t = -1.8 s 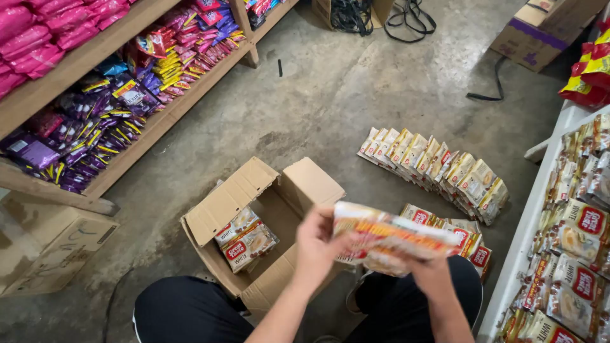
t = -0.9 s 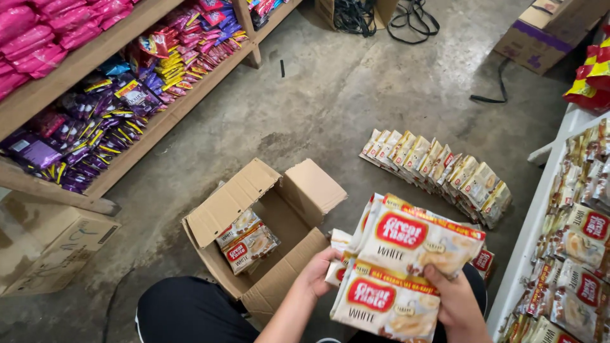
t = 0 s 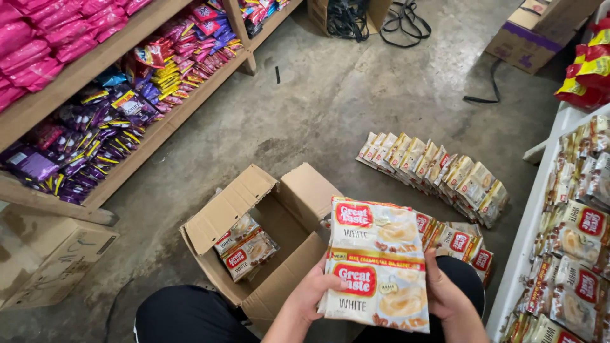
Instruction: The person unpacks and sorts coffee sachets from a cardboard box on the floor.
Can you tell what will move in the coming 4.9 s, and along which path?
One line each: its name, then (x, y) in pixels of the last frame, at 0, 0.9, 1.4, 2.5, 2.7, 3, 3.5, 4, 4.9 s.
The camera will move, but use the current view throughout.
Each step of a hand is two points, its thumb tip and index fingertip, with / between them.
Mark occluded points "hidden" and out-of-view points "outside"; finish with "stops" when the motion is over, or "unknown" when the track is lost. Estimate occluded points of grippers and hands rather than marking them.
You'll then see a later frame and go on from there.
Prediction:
Great Taste White coffee sachet strip: (376, 265) (377, 271) (326, 262) (295, 231) (294, 228) (286, 231) (268, 218) (274, 221) (291, 219)
left hand: (344, 285)/(352, 247) (357, 293)/(335, 243) (284, 248)/(279, 225) (274, 230)/(281, 232) (271, 233)/(278, 234) (270, 217)/(264, 212) (261, 226)/(267, 235) (268, 216)/(266, 217) (296, 227)/(289, 227)
right hand: (427, 250)/(400, 254) (400, 296)/(401, 267) (444, 284)/(425, 229) (299, 229)/(311, 217) (293, 228)/(308, 212) (285, 234)/(291, 209) (283, 223)/(287, 201) (278, 228)/(288, 209) (299, 233)/(311, 216)

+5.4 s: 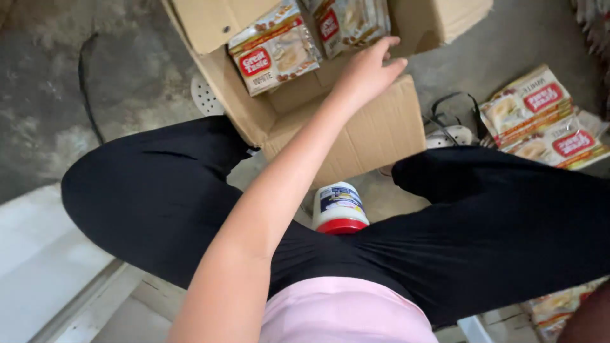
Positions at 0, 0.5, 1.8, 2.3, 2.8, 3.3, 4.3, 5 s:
Great Taste White coffee sachet strip: (541, 119) (541, 119) outside outside (540, 227) (443, 227) (467, 172) (391, 248)
left hand: (400, 63)/(391, 39) (419, 76)/(421, 34) unknown

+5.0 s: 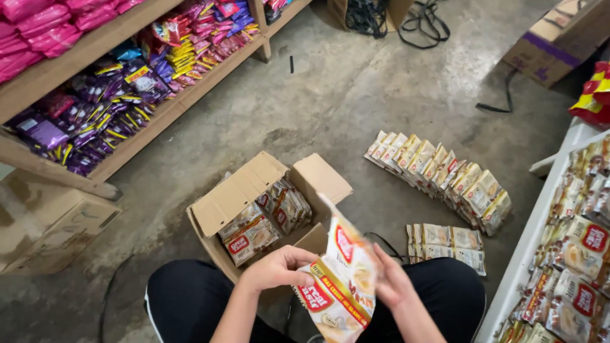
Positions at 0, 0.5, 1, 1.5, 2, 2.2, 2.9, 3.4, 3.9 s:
Great Taste White coffee sachet strip: (340, 281) (358, 247) (350, 260) (329, 273) (319, 272) (326, 270) (359, 268) (345, 247) (385, 239)
left hand: (310, 279)/(324, 261) (296, 245)/(297, 259) (285, 222)/(293, 235) (310, 213)/(300, 229) (276, 237)/(263, 246) (279, 260)/(258, 267) (338, 292)/(313, 220) (331, 255)/(320, 243) (347, 242)/(324, 199)
right hand: (380, 244)/(352, 247) (398, 251)/(429, 216) (395, 265)/(413, 236) (353, 280)/(317, 304) (373, 259)/(339, 254) (369, 256)/(354, 250) (381, 289)/(373, 265) (401, 264)/(410, 224) (409, 255)/(409, 234)

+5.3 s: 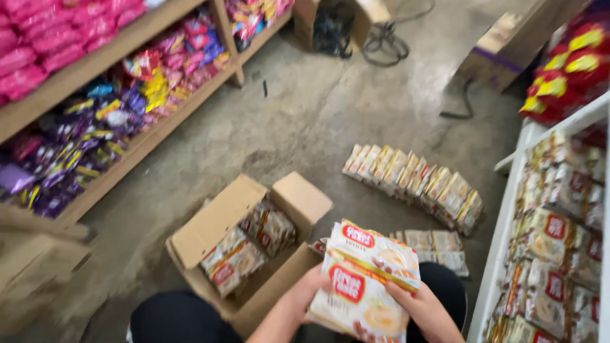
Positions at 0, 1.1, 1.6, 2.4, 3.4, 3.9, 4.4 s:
Great Taste White coffee sachet strip: (366, 281) (364, 261) (368, 256) (430, 278) (449, 291) (451, 282) (412, 266)
left hand: (333, 284)/(356, 266) (327, 273)/(343, 254) (343, 268)/(340, 233) (370, 270)/(367, 259) (381, 282)/(374, 256) (349, 292)/(352, 268) (352, 306)/(348, 275)
right hand: (393, 284)/(385, 274) (398, 264)/(389, 252) (401, 284)/(398, 264) (506, 265)/(490, 234) unknown

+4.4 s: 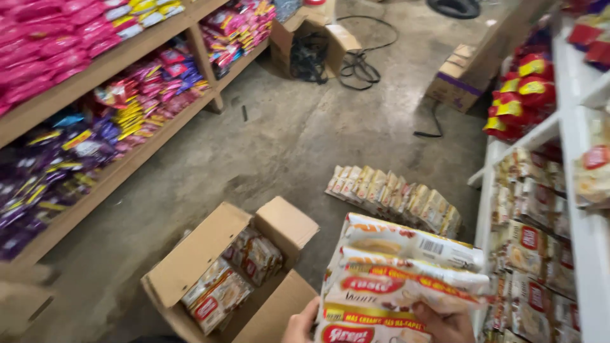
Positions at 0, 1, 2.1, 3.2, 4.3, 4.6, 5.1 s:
Great Taste White coffee sachet strip: (400, 284) (289, 245) (240, 230) (257, 248) (237, 243) stops
open cardboard box: (234, 281) (229, 285) (225, 264) (240, 268) (261, 270) (246, 279) (205, 276)
left hand: (342, 328)/(337, 295) (233, 268)/(209, 238) (201, 261)/(180, 231) (196, 263)/(177, 234) (211, 266)/(201, 237) (227, 270)/(223, 238) (319, 263)/(328, 244)

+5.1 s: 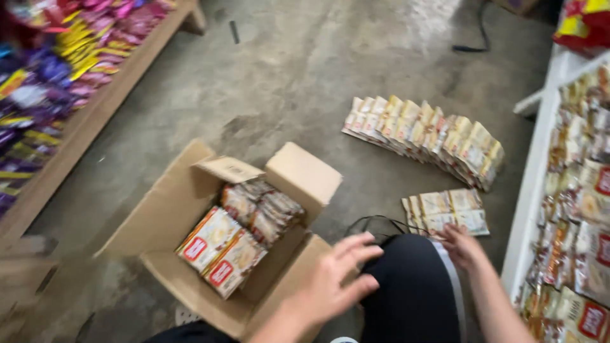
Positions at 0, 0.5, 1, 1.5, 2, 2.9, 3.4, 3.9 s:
folded white coffee sachet strip: (445, 212) (445, 212) (445, 212) (440, 182) (407, 159) (327, 325) (335, 317) (338, 298)
left hand: (368, 275)/(373, 245) (473, 244)/(481, 234) (499, 256)/(499, 245) (494, 268)/(495, 258) (363, 301)/(333, 266) outside/(266, 319) outside/(288, 326) outside/(254, 322)
right hand: (447, 225)/(444, 221) (438, 224)/(428, 225) (444, 230)/(430, 230) (455, 189)/(453, 186) (483, 214)/(477, 178) outside/(395, 319) (402, 291)/(390, 278) (431, 259)/(415, 241)

